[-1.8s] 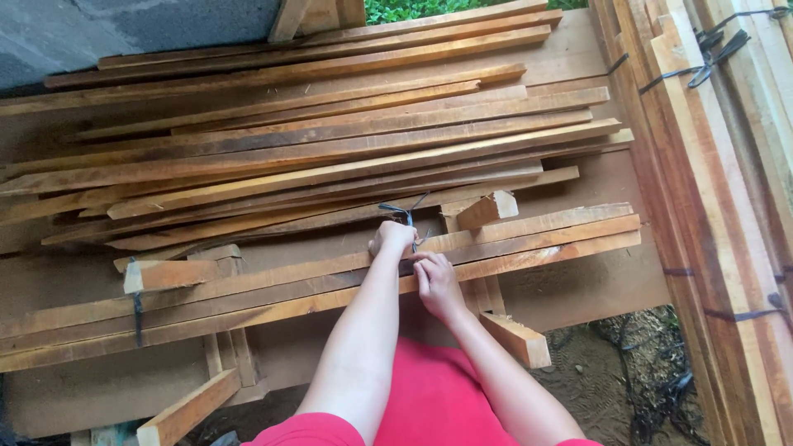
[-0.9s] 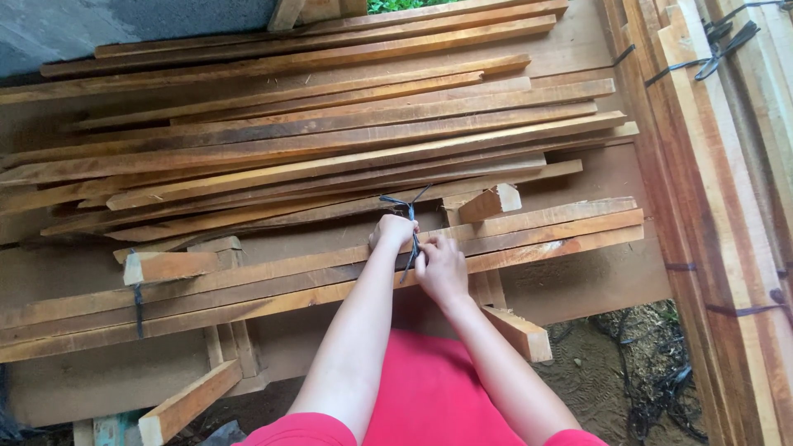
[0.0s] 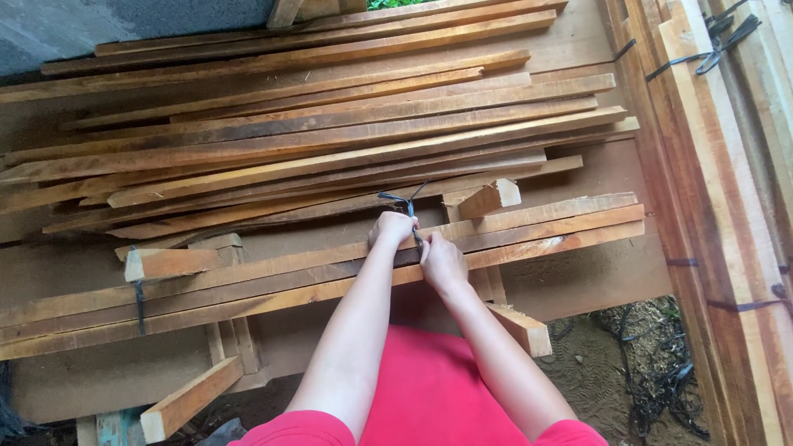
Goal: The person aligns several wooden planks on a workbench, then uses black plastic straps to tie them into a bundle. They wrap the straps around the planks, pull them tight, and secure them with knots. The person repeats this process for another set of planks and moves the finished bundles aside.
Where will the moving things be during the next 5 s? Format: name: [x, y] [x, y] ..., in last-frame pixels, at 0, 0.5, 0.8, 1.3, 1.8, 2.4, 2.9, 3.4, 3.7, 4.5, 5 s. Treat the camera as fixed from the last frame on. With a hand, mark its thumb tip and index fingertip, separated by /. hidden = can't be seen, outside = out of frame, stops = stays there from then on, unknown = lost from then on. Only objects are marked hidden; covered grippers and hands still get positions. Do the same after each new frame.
right hand: [425, 244]/[428, 246] [418, 246]/[423, 250] [415, 247]/[417, 253] [420, 244]/[419, 242] [404, 249]/[414, 256] [424, 235]/[430, 243] [423, 258]/[427, 266] [407, 245]/[424, 263] [415, 250]/[422, 256] [418, 251]/[424, 261] [424, 223]/[416, 230]

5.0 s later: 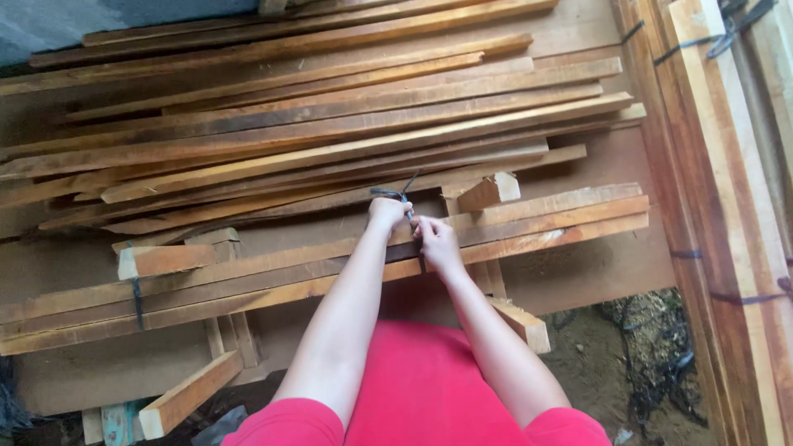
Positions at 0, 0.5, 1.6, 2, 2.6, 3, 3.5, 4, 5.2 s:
black plastic strap: [411, 221] [409, 202] [417, 213] [416, 214] [415, 221] [416, 225] [415, 227] [414, 225] [418, 219]
left hand: [414, 210]/[404, 215] [414, 191]/[412, 196] [411, 220]/[409, 218] [411, 220]/[413, 219] [412, 222]/[413, 220] [415, 223]/[414, 220] [412, 218]/[410, 218] [417, 207]/[409, 205] [416, 214]/[415, 214]
right hand: [422, 217]/[413, 224] [409, 217]/[407, 216] [413, 212]/[417, 211] [412, 222]/[409, 219] [418, 222]/[421, 224] [408, 231]/[418, 234] [420, 224]/[425, 225] [417, 242]/[420, 248] [414, 234]/[419, 239]

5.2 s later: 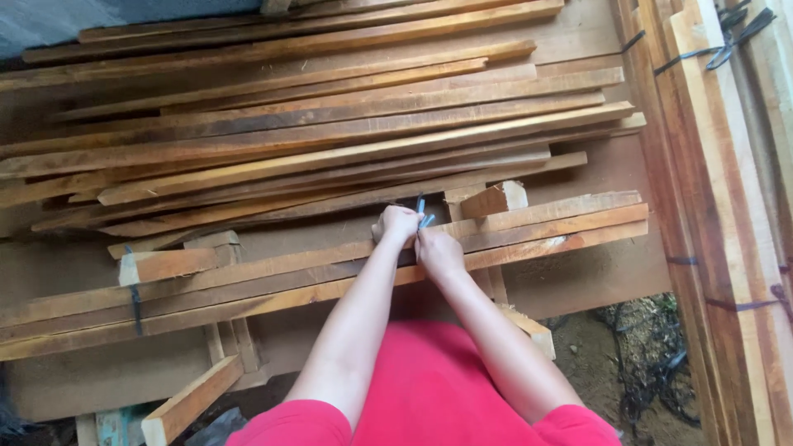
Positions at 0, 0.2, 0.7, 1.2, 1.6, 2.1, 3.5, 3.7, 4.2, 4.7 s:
bundle of wooden planks: [342, 269] [342, 269] [337, 273] [328, 276] [324, 285] [333, 309] [328, 301] [330, 276] [334, 269] [336, 275]
black plastic strap: [423, 224] [422, 225] [424, 221] [423, 220] [431, 239] [435, 306] [418, 274] [430, 257] [423, 255] [421, 244]
left hand: [421, 220]/[419, 219] [421, 217]/[419, 220] [324, 257]/[315, 243] [323, 257]/[319, 248] [336, 284]/[317, 265] [319, 339]/[318, 295] [268, 302]/[307, 324] [288, 291]/[309, 291] [295, 280]/[306, 293] [271, 275]/[295, 289]
right hand: [418, 239]/[424, 245] [418, 239]/[424, 247] [348, 262]/[364, 236] [343, 277]/[365, 260] [343, 298]/[361, 261] [364, 333]/[365, 291] [341, 332]/[342, 268] [351, 312]/[341, 244] [349, 303]/[345, 243] [326, 268]/[365, 257]

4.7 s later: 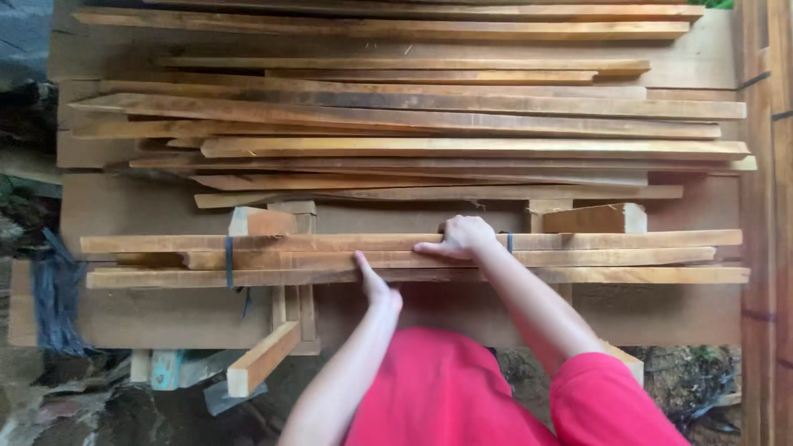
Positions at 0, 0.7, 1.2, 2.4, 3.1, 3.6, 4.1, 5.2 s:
bundle of wooden planks: [409, 258] [407, 258] [407, 293] [404, 297] [407, 297] [416, 256] [411, 255] [407, 253]
black plastic strap: [511, 243] [510, 235] [517, 291] [511, 276] [519, 310] [516, 236] [520, 224] [517, 227]
left hand: [353, 247]/[365, 264] [355, 249]/[368, 264] [354, 283]/[367, 289] [330, 271]/[337, 294] [324, 276]/[330, 305] [355, 246]/[354, 254] [327, 244]/[336, 258] [325, 247]/[339, 263]
right hand: [417, 249]/[448, 246] [412, 258]/[434, 240] [423, 318]/[436, 271] [418, 307]/[429, 284] [441, 293]/[450, 277] [447, 290]/[450, 227] [450, 287]/[460, 225] [450, 286]/[451, 225]

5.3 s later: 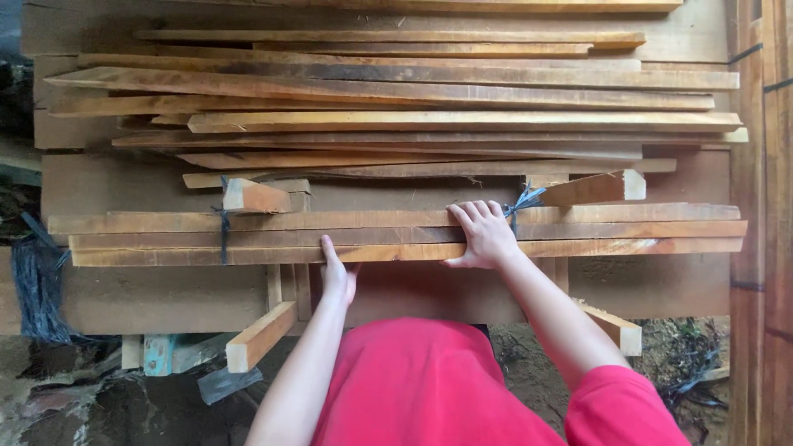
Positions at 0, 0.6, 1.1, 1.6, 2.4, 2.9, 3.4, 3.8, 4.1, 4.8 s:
bundle of wooden planks: [406, 234] [402, 236] [408, 241] [406, 244] [593, 294] [745, 317] [774, 274] outside [766, 237] outside
black plastic strap: [517, 207] [527, 198] [526, 187] [608, 326] outside outside outside outside outside outside
left hand: [325, 228]/[337, 247] [327, 238]/[340, 244] [331, 241]/[342, 244] [310, 260]/[325, 257] [581, 272]/[585, 272] outside/[764, 278] outside outside/[781, 122] outside outside
right hand: [448, 267]/[450, 206] [442, 253]/[459, 216] [443, 247]/[456, 221] [462, 308]/[489, 253] outside/[737, 406] outside outside outside outside outside

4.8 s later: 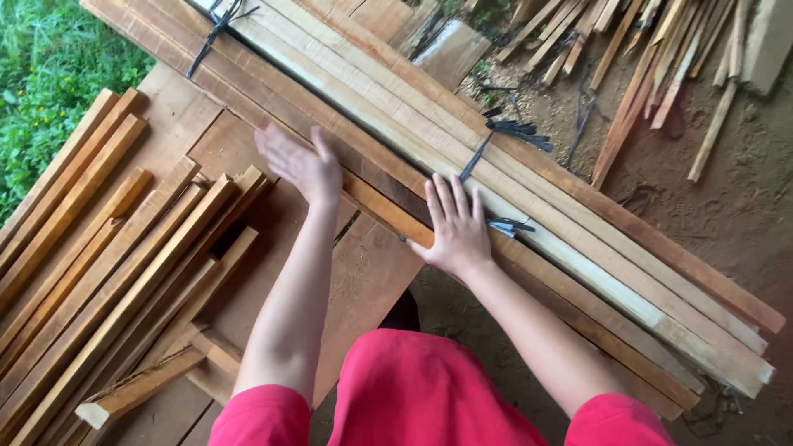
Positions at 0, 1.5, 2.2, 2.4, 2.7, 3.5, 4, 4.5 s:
bundle of wooden planks: [384, 186] [342, 150] stops
black plastic strap: [503, 227] outside stops
wooden plank with a pointed end: [77, 310] [77, 310] [77, 310] [77, 310] [77, 310] [127, 336] [113, 418] [161, 398]
left hand: [316, 125]/[264, 123] outside outside outside outside outside/[1, 437] outside outside
right hand: [408, 243]/[428, 183] [68, 386]/[79, 351] [75, 380]/[99, 344] [74, 382]/[100, 347] [76, 376]/[78, 348] [63, 377]/[43, 357] outside outside

